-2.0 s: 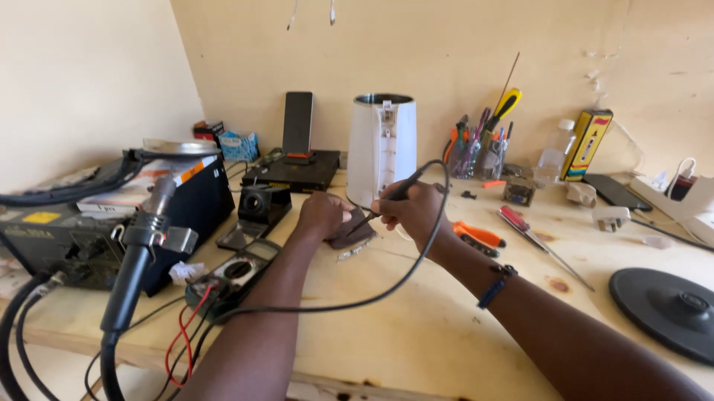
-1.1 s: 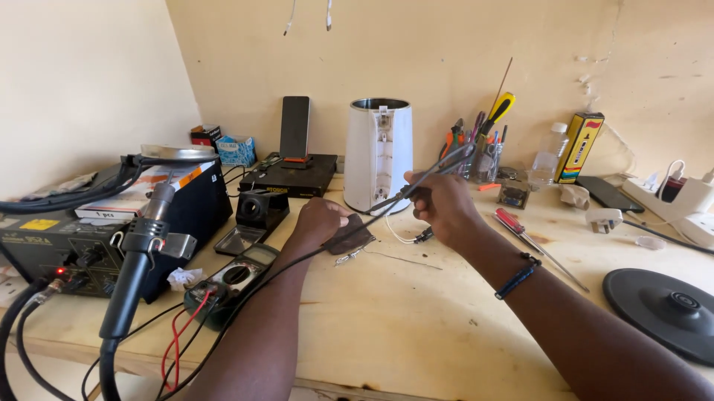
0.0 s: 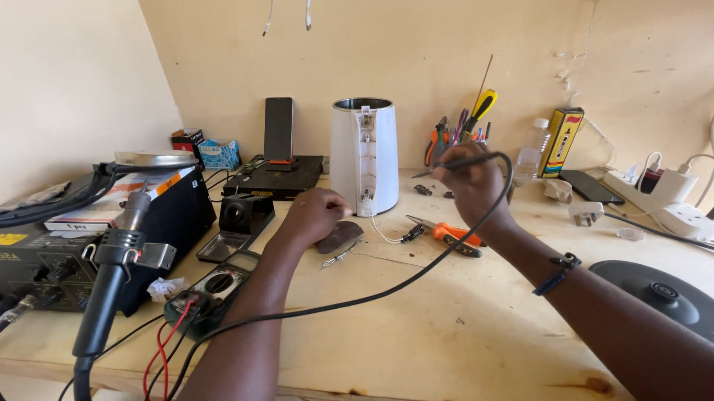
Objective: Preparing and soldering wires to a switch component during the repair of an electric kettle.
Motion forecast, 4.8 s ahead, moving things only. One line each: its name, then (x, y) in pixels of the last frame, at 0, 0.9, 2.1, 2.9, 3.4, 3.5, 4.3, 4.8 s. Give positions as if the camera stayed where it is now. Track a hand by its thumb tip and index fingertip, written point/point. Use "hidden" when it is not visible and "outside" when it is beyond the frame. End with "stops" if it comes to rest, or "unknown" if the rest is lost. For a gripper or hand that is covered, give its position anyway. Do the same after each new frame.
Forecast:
black corded soldering iron: (455, 165) (474, 188) (458, 202) (453, 208) (452, 210) stops
left hand: (345, 213)/(353, 208) (374, 253)/(371, 252) (385, 218)/(385, 218) stops
right hand: (432, 171)/(440, 161) (460, 186)/(465, 182) (438, 205)/(444, 199) (436, 218)/(440, 209) (436, 220)/(438, 211) stops

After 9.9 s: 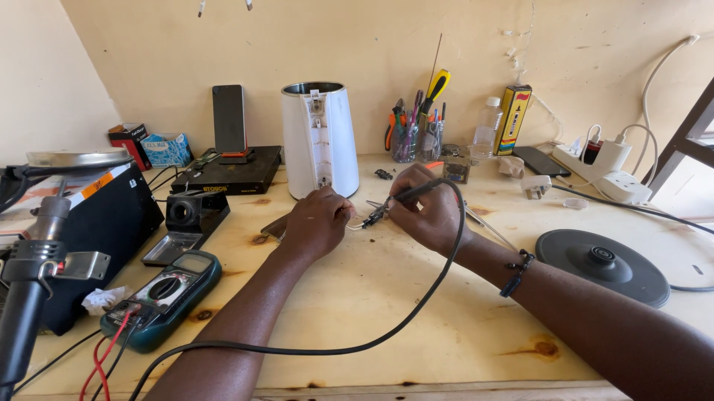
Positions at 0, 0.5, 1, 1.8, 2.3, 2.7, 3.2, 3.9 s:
black corded soldering iron: (406, 195) (406, 198) (405, 199) (406, 195) (412, 177) (407, 181) stops
right hand: (391, 201)/(394, 195) (389, 204)/(392, 198) (389, 205)/(390, 200) (390, 203)/(392, 197) (396, 186)/(397, 177) (400, 186)/(398, 174) (399, 191)/(399, 176) (399, 193)/(398, 178)

